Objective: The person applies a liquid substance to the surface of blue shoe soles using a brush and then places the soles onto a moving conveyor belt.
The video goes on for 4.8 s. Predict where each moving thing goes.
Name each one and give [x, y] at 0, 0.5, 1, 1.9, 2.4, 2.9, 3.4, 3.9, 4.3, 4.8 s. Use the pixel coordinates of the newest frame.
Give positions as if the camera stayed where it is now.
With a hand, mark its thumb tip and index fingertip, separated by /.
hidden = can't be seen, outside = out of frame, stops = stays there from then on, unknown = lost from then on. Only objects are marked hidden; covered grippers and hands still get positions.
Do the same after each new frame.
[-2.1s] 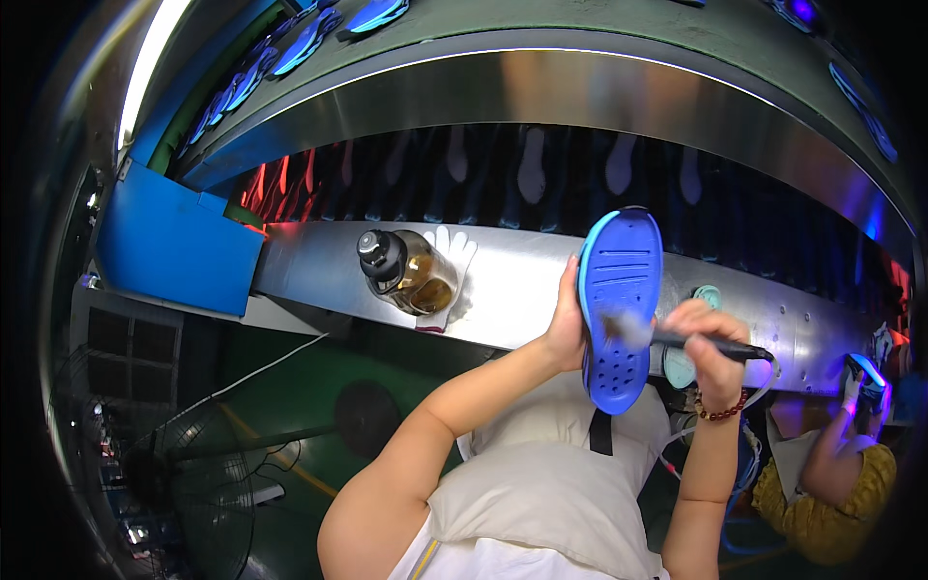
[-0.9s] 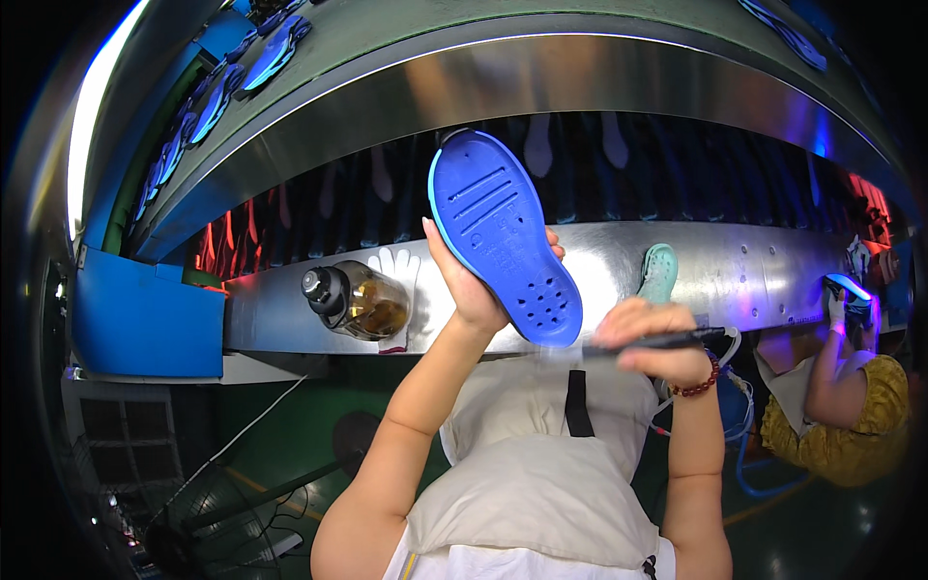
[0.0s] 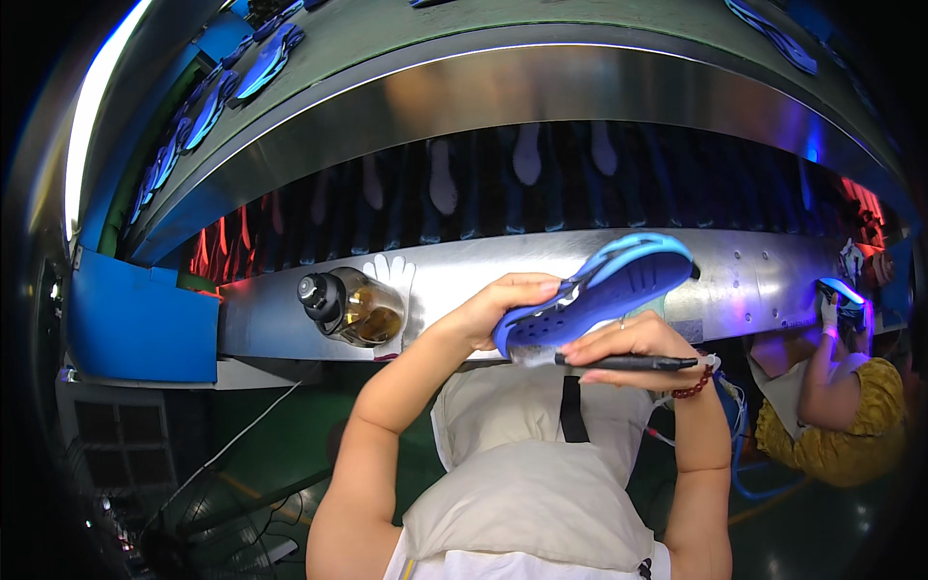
black-handled brush: [609, 361] [632, 335] [632, 355] [589, 373] [606, 330] [601, 335] [616, 328] [618, 349] [644, 363] [634, 290]
blue shoe sole: [597, 293] [561, 315] [531, 292] [512, 266] [501, 248] [550, 222] [555, 204] [597, 286] [570, 315] [576, 286]
left hand: [545, 282]/[573, 290] [519, 282]/[552, 305] [447, 240]/[503, 255] [441, 225]/[525, 203] [421, 210]/[521, 198] [490, 236]/[555, 219] [499, 231]/[539, 203] [565, 258]/[595, 271] [557, 290]/[577, 295] [543, 261]/[579, 277]
right hand: [588, 381]/[576, 360] [620, 365]/[610, 343] [623, 382]/[618, 349] [572, 383]/[561, 365] [591, 342]/[586, 320] [594, 345]/[589, 324] [601, 341]/[593, 320] [607, 365]/[595, 349] [631, 371]/[613, 362] [622, 297]/[614, 283]

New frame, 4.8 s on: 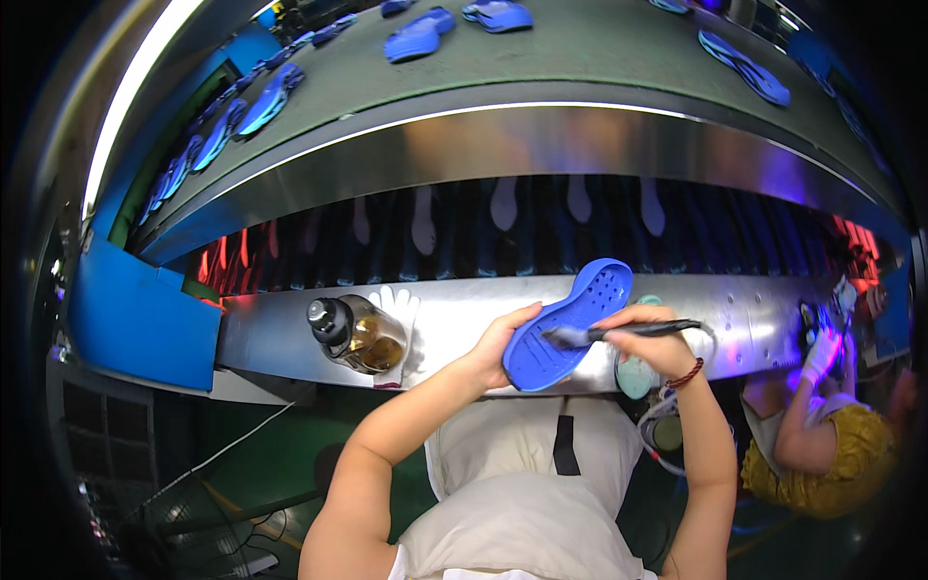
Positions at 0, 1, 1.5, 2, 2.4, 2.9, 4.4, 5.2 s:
black-handled brush: [621, 332] [644, 336] [663, 343] [653, 325] [673, 321] [669, 328] [649, 332] [659, 359]
blue shoe sole: [567, 328] [330, 61] stops
blue shoe sole: [418, 36] [418, 36] [436, 24] [542, 24] [521, 114] [575, 321] [592, 314] [560, 275]
left hand: [538, 304]/[571, 320] [357, 48]/[348, 50] [485, 42]/[500, 12] [539, 78]/[514, 60] [507, 212]/[511, 177] [520, 289]/[587, 302] [532, 277]/[605, 287] [479, 251]/[579, 245]
right hand: [609, 338]/[602, 326] [663, 329]/[650, 326] [678, 336]/[669, 334] [664, 323]/[655, 320] [679, 317]/[671, 311] [660, 335]/[659, 314] [630, 337]/[630, 318] [641, 374]/[640, 352]

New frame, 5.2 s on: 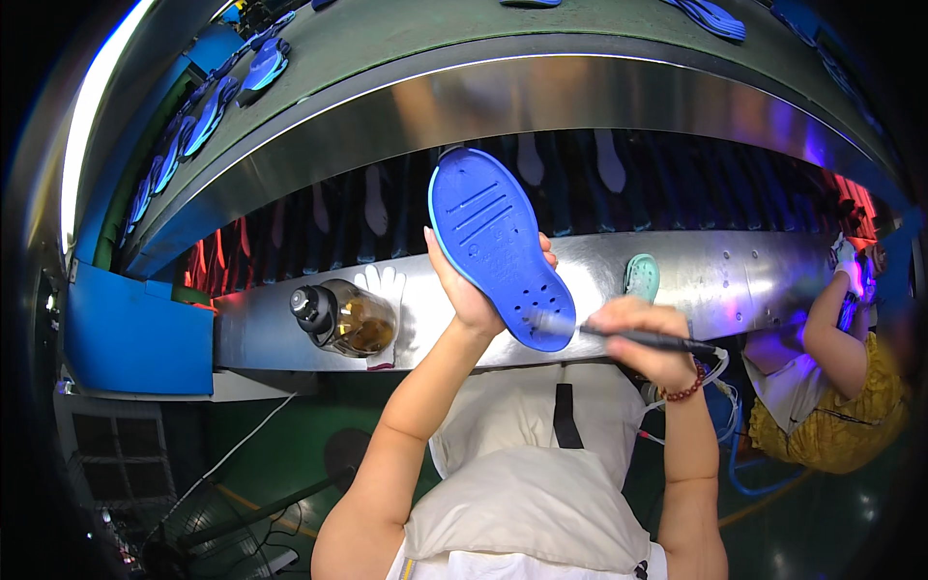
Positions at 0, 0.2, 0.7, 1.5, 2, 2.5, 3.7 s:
black-handled brush: [624, 335] [614, 355] [635, 344] [636, 372] [615, 321] [613, 323] [618, 339]
blue shoe sole: [500, 249] [504, 242] [596, 254] [559, 299] [520, 289] [523, 293] [559, 227]
left hand: [419, 232]/[525, 214] [426, 220]/[529, 208] [536, 252]/[574, 259] [504, 273]/[537, 285] [477, 237]/[550, 243] [460, 245]/[535, 234] [502, 237]/[559, 223]
right hand: [604, 351]/[600, 328] [604, 373]/[596, 354] [614, 364]/[602, 338] [622, 386]/[612, 370] [606, 328]/[603, 311] [590, 335]/[588, 321] [603, 347]/[595, 331]

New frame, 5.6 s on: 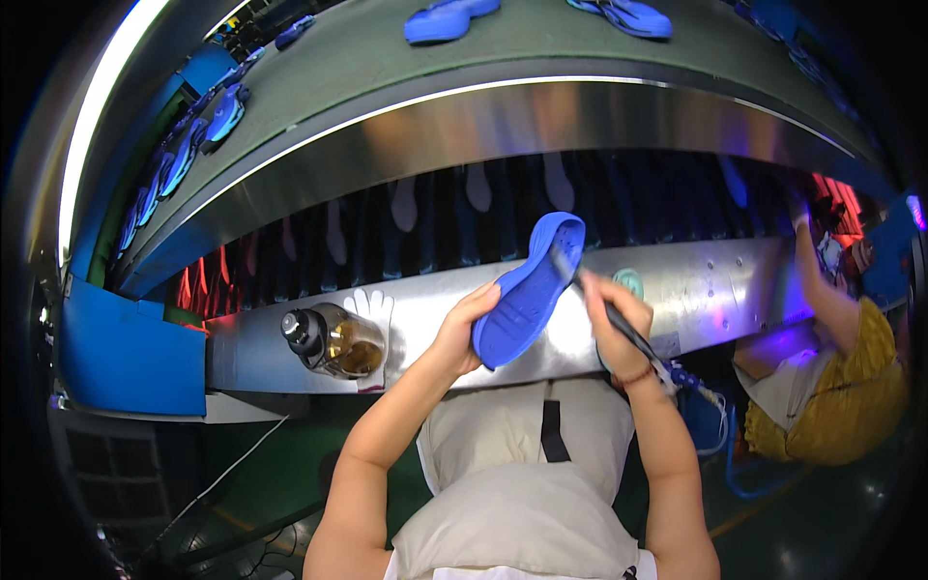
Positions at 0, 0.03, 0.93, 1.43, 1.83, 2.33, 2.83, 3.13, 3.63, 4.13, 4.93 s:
black-handled brush: [606, 307] [606, 319] [632, 309] [663, 302] [604, 309] [560, 342] [596, 340] [601, 350] [601, 360] [609, 334] [628, 346]
blue shoe sole: [529, 293] [525, 287] [328, 62] stops
blue shoe sole: [447, 19] [447, 19] [451, 17] [430, 219] [544, 331] [523, 313] [539, 320] [531, 308] [504, 270] [520, 265] [586, 323]
left hand: [493, 290]/[523, 278] [486, 291]/[515, 272] [465, 49]/[440, 30] [416, 289]/[462, 250] [486, 294]/[560, 298] [477, 288]/[533, 284] [480, 284]/[551, 278] [468, 275]/[551, 272] [431, 254]/[524, 239] [447, 238]/[537, 226] [557, 306]/[575, 321]
right hand: [596, 293]/[595, 294] [596, 311]/[593, 311] [639, 302]/[631, 292] [665, 309]/[665, 289] [606, 313]/[598, 298] [553, 344]/[546, 331] [585, 342]/[578, 322] [589, 355]/[580, 340] [591, 371]/[583, 357] [606, 347]/[596, 332] [616, 374]/[604, 355]

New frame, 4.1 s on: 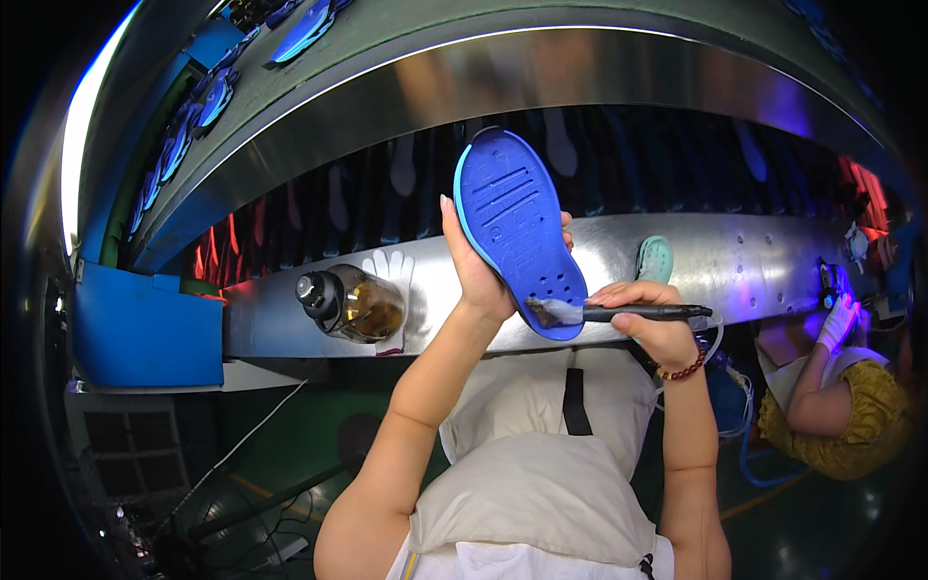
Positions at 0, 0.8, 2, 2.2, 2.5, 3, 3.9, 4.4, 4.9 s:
black-handled brush: [618, 312] [637, 329] [632, 292] [610, 366] [616, 361] [626, 315] [634, 324] [652, 331] [626, 286]
blue shoe sole: [518, 232] [595, 298] [571, 281] [541, 274] [540, 263] [534, 225] [612, 262] [584, 299] [585, 263]
left hand: [440, 203]/[540, 188] [562, 277]/[584, 293] [517, 236]/[591, 247] [490, 239]/[564, 236] [472, 226]/[563, 216] [477, 211]/[553, 199] [570, 233]/[602, 243] [573, 272]/[590, 282] [547, 240]/[582, 247]
right hand: [614, 327]/[604, 309] [621, 359]/[609, 338] [610, 293]/[609, 281] [592, 359]/[591, 350] [592, 361]/[589, 347] [623, 321]/[621, 306] [618, 354]/[609, 336] [636, 347]/[624, 331] [609, 286]/[601, 282]

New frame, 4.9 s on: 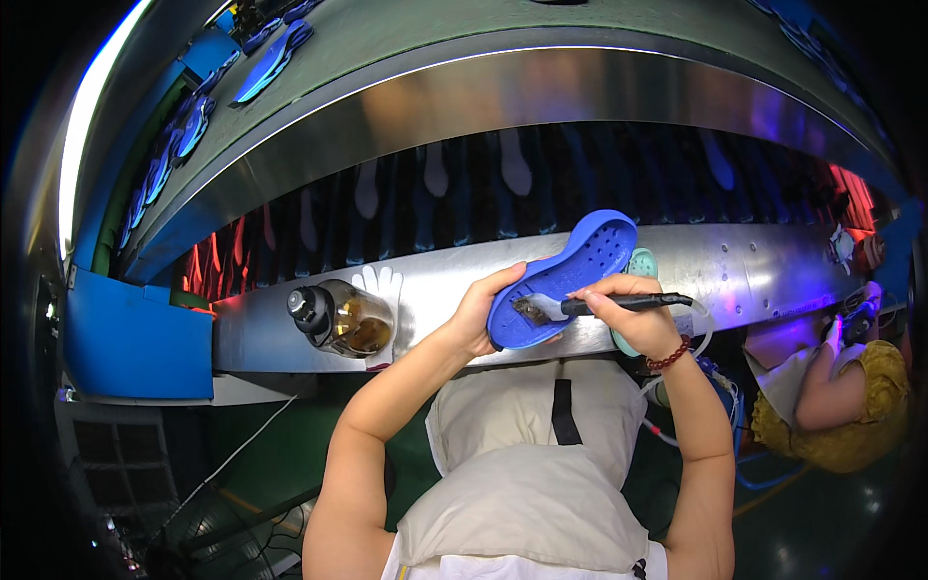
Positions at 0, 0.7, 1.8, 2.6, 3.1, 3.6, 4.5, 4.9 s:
black-handled brush: [602, 304] [608, 273] [649, 281] [695, 275] [623, 287] [580, 291] [628, 334] [630, 316]
blue shoe sole: [563, 281] [536, 268] [366, 25] stops
blue shoe sole: hidden outside outside [509, 194] [554, 296] [553, 291] [544, 281] [518, 252]
left hand: [523, 260]/[559, 266] [504, 258]/[539, 263] [584, 3]/outside [479, 264]/[536, 222] [493, 261]/[576, 270] [502, 262]/[560, 257] [475, 248]/[574, 248] [440, 233]/[546, 219]
right hand: [584, 305]/[577, 300] [591, 257]/[596, 249] [658, 276]/[643, 266] [695, 276]/[693, 261] [621, 288]/[612, 276] [567, 289]/[566, 274] [615, 344]/[604, 325] [616, 339]/[606, 319]

